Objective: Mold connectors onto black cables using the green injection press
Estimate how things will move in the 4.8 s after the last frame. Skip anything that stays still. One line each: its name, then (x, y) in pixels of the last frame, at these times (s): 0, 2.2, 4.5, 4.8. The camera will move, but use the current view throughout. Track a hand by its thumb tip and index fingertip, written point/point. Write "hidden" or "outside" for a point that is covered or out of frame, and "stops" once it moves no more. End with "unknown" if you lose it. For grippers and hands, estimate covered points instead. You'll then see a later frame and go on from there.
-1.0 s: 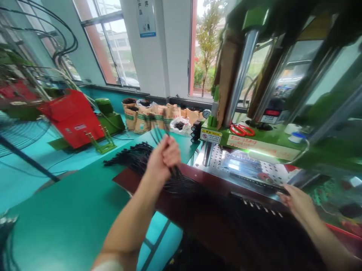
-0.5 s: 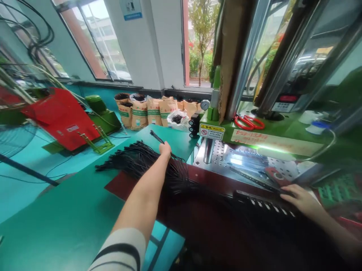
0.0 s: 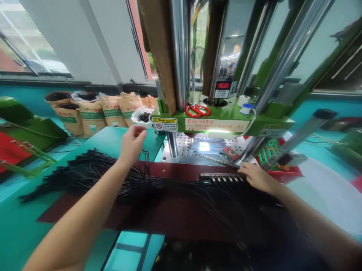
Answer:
bunch of black cables: (223, 192) (217, 158) stops
metal connector jig bar: (222, 176) (211, 141) hidden hidden
left hand: (148, 135)/(148, 132) (209, 143)/(210, 144) (210, 140)/(210, 140) (212, 142)/(210, 139)
right hand: (249, 174)/(238, 173) (219, 140)/(219, 138) (212, 140)/(210, 141) (215, 141)/(212, 142)

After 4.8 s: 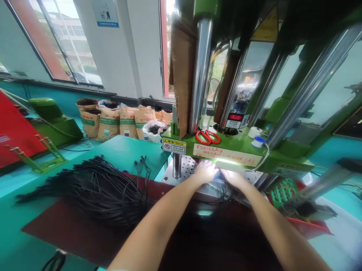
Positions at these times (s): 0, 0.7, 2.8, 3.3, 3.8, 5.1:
bunch of black cables: (221, 188) (222, 189) (222, 200) stops
left hand: (218, 169)/(216, 165) (217, 170)/(215, 163) (140, 269)/(134, 258) (139, 268)/(133, 260) (139, 270)/(133, 257) outside

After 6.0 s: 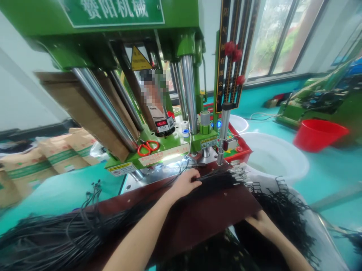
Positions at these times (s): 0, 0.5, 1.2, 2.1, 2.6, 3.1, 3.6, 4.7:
bunch of black cables: (203, 178) (197, 175) (205, 185) (206, 183) (202, 180) (197, 226) (204, 220) (200, 216)
left hand: (201, 182)/(199, 182) (198, 180)/(194, 188) (205, 187)/(202, 186) (206, 183)/(205, 181) (204, 188)/(203, 190) (204, 256)/(202, 251) (210, 204)/(217, 214) (208, 192)/(210, 199)
right hand: (244, 212)/(241, 204) (247, 232)/(236, 219) (220, 203)/(216, 206) (220, 203)/(217, 206) (221, 187)/(216, 174) (194, 207)/(188, 214) (196, 188)/(188, 188) (194, 192)/(184, 181)

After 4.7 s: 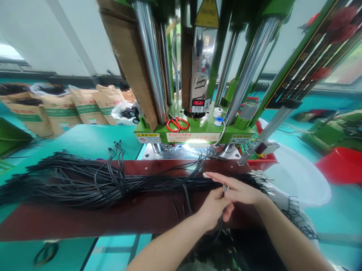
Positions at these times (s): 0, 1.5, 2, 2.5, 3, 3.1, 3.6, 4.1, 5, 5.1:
bunch of black cables: (221, 211) (219, 207) (216, 207) (213, 208) (211, 207) (212, 208) (212, 209) (210, 207) (208, 211) (209, 211)
metal connector jig bar: hidden (228, 172) (228, 174) (223, 178) (225, 176) (225, 176) (224, 178) (225, 177) (222, 182) (221, 184)
left hand: (233, 191)/(231, 197) (236, 197)/(230, 201) (230, 189)/(224, 193) (230, 195)/(223, 198) (219, 182)/(215, 189) (224, 185)/(219, 191) (228, 188)/(221, 194) (218, 180)/(216, 189) (206, 176)/(206, 184) (211, 178)/(209, 187)
right hand: (222, 187)/(209, 171) (238, 191)/(232, 182) (240, 190)/(234, 181) (235, 194)/(229, 183) (238, 191)/(232, 182) (237, 192)/(231, 183) (236, 194)/(229, 184) (237, 193)/(231, 184) (235, 196)/(227, 187) (234, 197)/(227, 188)

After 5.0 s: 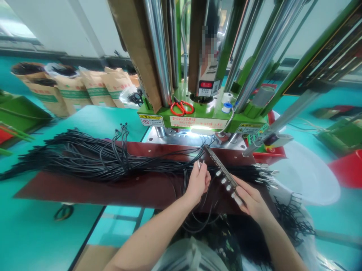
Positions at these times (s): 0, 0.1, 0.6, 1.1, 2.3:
bunch of black cables: (206, 196) (207, 196) (206, 197) (208, 196) (219, 185)
left hand: (208, 162)/(207, 171) (213, 166)/(210, 174) (213, 167)/(208, 175) (209, 167)/(210, 185) (208, 185)/(212, 175)
right hand: (235, 185)/(229, 176) (235, 186)/(229, 177) (232, 189)/(225, 177) (235, 188)/(227, 178) (243, 173)/(237, 167)

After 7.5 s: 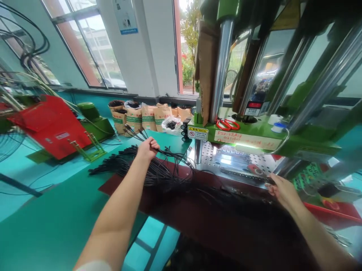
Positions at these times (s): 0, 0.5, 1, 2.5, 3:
bunch of black cables: (159, 151) (173, 155) (181, 157) stops
bunch of black cables: (235, 205) (238, 199) (252, 204) (233, 170) (232, 169)
metal connector jig bar: (244, 196) (244, 186) (253, 190) hidden hidden
metal connector jig bar: (249, 175) (238, 175) (238, 175) hidden hidden
left hand: (153, 137)/(154, 138) (167, 144)/(166, 145) (245, 202)/(235, 198) (238, 161)/(240, 165) (235, 161)/(234, 162)
right hand: (269, 175)/(268, 176) (266, 187)/(263, 184) (276, 210)/(266, 203) unknown

